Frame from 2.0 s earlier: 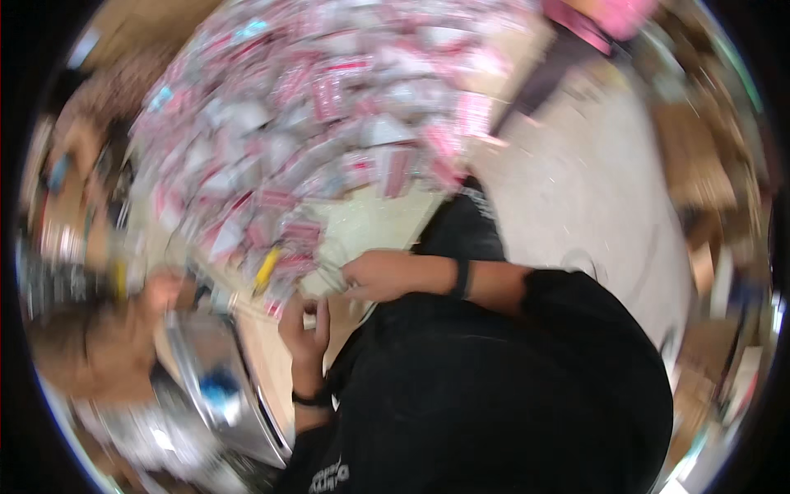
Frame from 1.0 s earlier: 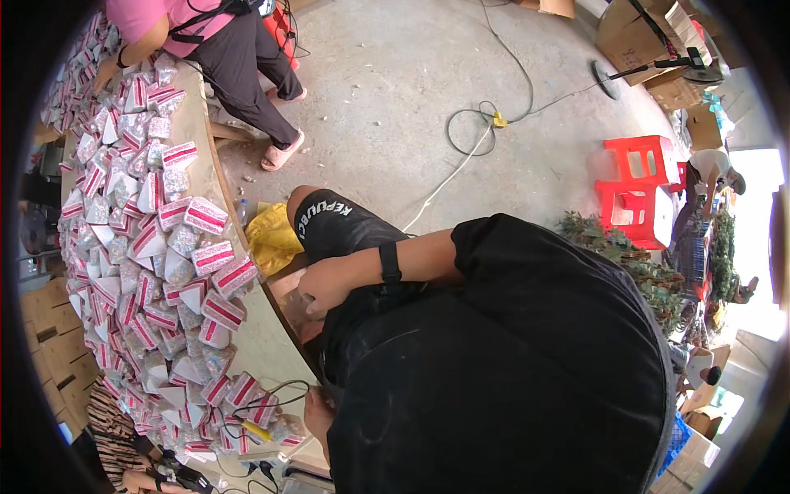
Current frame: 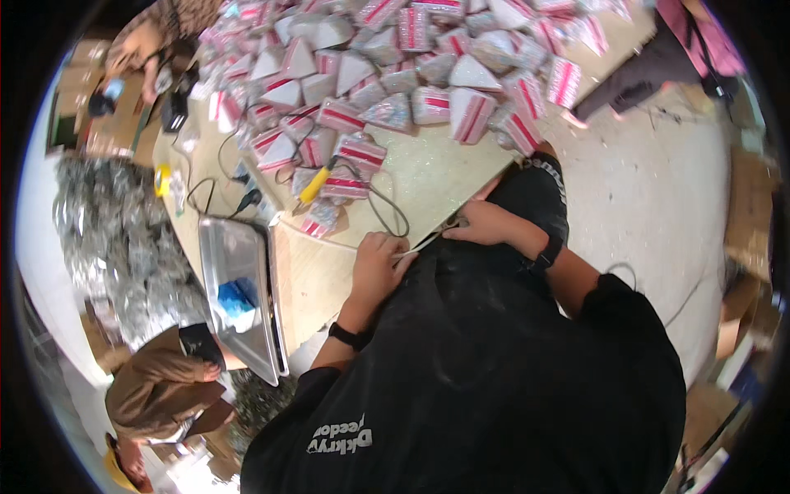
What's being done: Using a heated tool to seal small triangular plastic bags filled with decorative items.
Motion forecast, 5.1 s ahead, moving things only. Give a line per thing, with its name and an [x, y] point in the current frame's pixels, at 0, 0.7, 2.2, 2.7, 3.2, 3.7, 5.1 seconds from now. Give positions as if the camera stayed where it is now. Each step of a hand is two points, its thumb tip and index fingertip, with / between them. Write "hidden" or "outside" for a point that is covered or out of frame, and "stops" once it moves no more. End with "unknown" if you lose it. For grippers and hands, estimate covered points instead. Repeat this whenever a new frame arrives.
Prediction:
white power strip cord: [416, 248] [404, 259] hidden hidden hidden hidden hidden
left hand: [413, 256]/[403, 248] [427, 255]/[405, 250] [408, 264]/[400, 263] [399, 244]/[384, 242] stops
right hand: [445, 235]/[443, 221] [460, 240]/[467, 231] [342, 347]/[353, 318] [426, 193]/[443, 208] [430, 189]/[447, 211] [435, 190]/[450, 215] [433, 186]/[453, 207]

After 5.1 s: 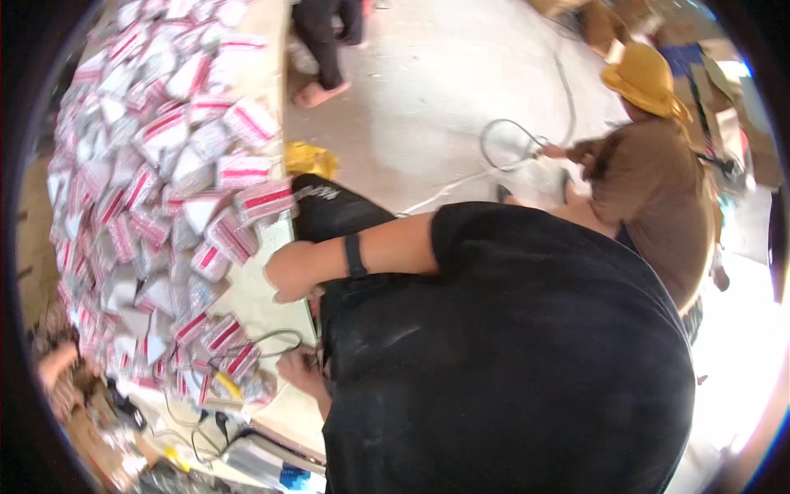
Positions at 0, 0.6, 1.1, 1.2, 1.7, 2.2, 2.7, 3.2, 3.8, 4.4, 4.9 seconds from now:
yellow-handled soldering iron: [228, 384] [228, 384] [228, 384] [228, 384] [228, 384] [228, 384] [231, 372] [252, 383] [256, 376] [263, 388] [265, 392]
left hand: [323, 346]/[312, 354] [331, 331]/[324, 343] [325, 331]/[321, 344] [325, 330]/[322, 343] [330, 342]/[316, 346] [270, 395]/[263, 399] [247, 372]/[227, 371] [262, 388]/[242, 375] [223, 412]/[216, 386] [230, 410]/[230, 397] [235, 424]/[228, 415]
right hand: [282, 299]/[310, 291] [297, 285]/[324, 277] [291, 280]/[320, 273] [292, 279]/[321, 272] [289, 279]/[318, 271] [291, 279]/[319, 271] [288, 280]/[317, 273] [265, 320]/[280, 312] [284, 362]/[293, 357] [293, 370]/[300, 361] [297, 371]/[301, 360]

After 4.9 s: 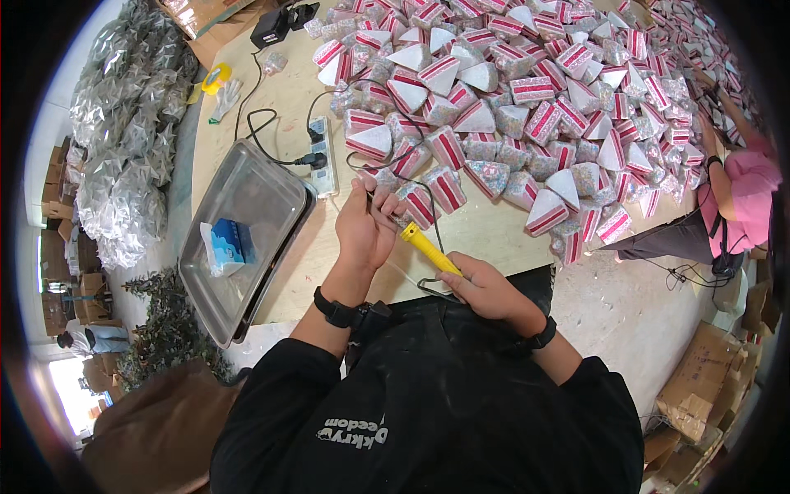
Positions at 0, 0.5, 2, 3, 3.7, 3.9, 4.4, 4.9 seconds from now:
yellow-handled soldering iron: [423, 243] [425, 242] [419, 248] [403, 201] [402, 205] [399, 206] [398, 205] [410, 212]
left hand: [345, 185]/[372, 184] [360, 185]/[383, 194] [356, 185]/[374, 192] [354, 138]/[373, 151] [358, 143]/[372, 155] [348, 143]/[366, 155] [347, 144]/[364, 153] [369, 153]/[391, 160]
right hand: [444, 277]/[446, 278] [444, 278]/[446, 279] [440, 281]/[442, 283] [429, 245]/[432, 245] stops

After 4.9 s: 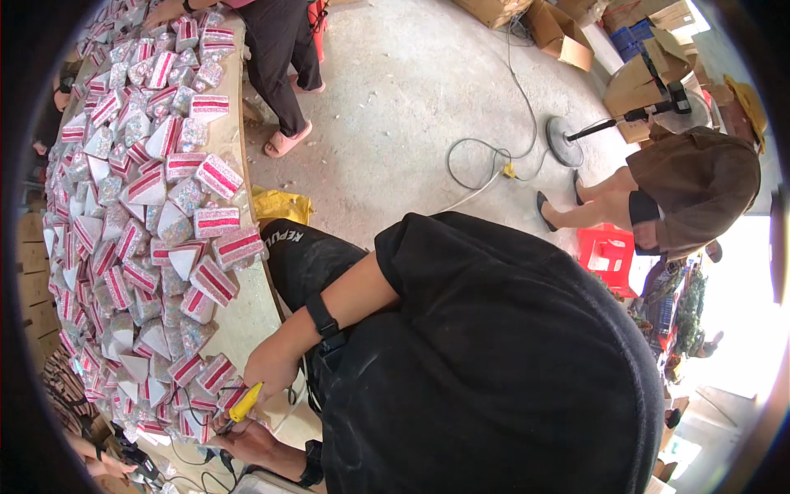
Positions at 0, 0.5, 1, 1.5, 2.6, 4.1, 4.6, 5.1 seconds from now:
yellow-handled soldering iron: [246, 403] [247, 408] [249, 411] [250, 417] [256, 411] [246, 400] [259, 443] [276, 428]
left hand: [209, 437]/[210, 418] [214, 434]/[225, 440] [206, 438]/[222, 440] [206, 441]/[223, 445] [216, 431]/[228, 437] [231, 429]/[221, 415] [318, 433]/[307, 437] outside
right hand: [266, 404]/[268, 389] [272, 409]/[272, 393] [278, 412]/[276, 394] [281, 416]/[276, 400] [288, 416]/[290, 401] [283, 383]/[279, 374] [281, 417]/[288, 411] [297, 403]/[296, 394]

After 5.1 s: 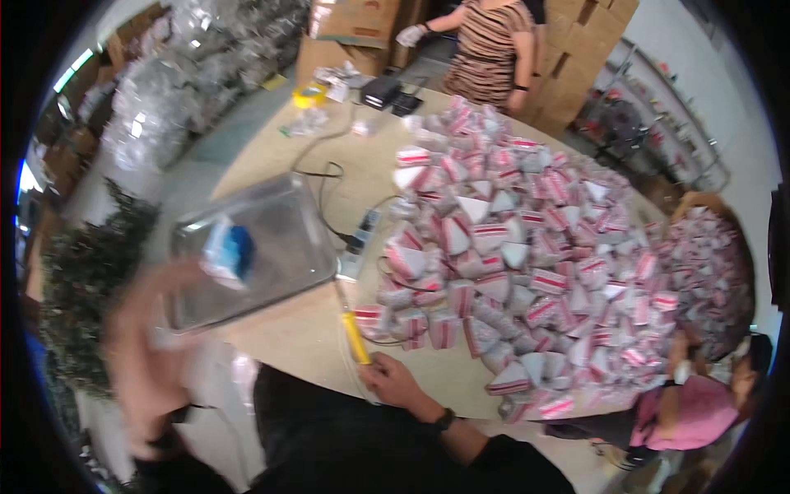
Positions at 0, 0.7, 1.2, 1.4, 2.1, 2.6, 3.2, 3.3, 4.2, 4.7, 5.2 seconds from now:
left hand: [201, 315]/[200, 265] [192, 90]/[199, 73] [191, 270]/[200, 270] [271, 337]/[266, 339] [298, 349]/[288, 352] [299, 351]/[289, 355] [291, 356]/[280, 360] [287, 379]/[277, 381] [322, 483]/[329, 482] [348, 472]/[352, 470] [326, 462]/[330, 459]
right hand: [363, 369]/[366, 367] [365, 365]/[366, 373] [372, 361]/[373, 370] [368, 374]/[369, 353] [394, 379]/[407, 406] [399, 385]/[410, 409] [392, 388]/[405, 415] [391, 387]/[405, 416] [401, 403]/[411, 426] [406, 403]/[414, 424] [409, 405]/[411, 428]

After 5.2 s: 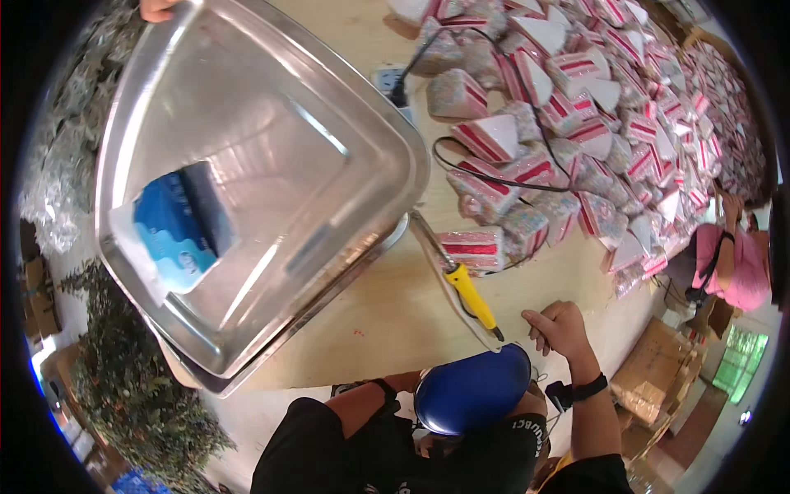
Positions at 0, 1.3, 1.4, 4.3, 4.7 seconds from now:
left hand: [437, 388]/[436, 379] [356, 371]/[347, 365] [353, 369]/[343, 363] [124, 35]/[125, 38] unknown
right hand: [527, 313]/[536, 338] [450, 490]/outside [448, 491]/[443, 493] [204, 28]/[204, 37] outside

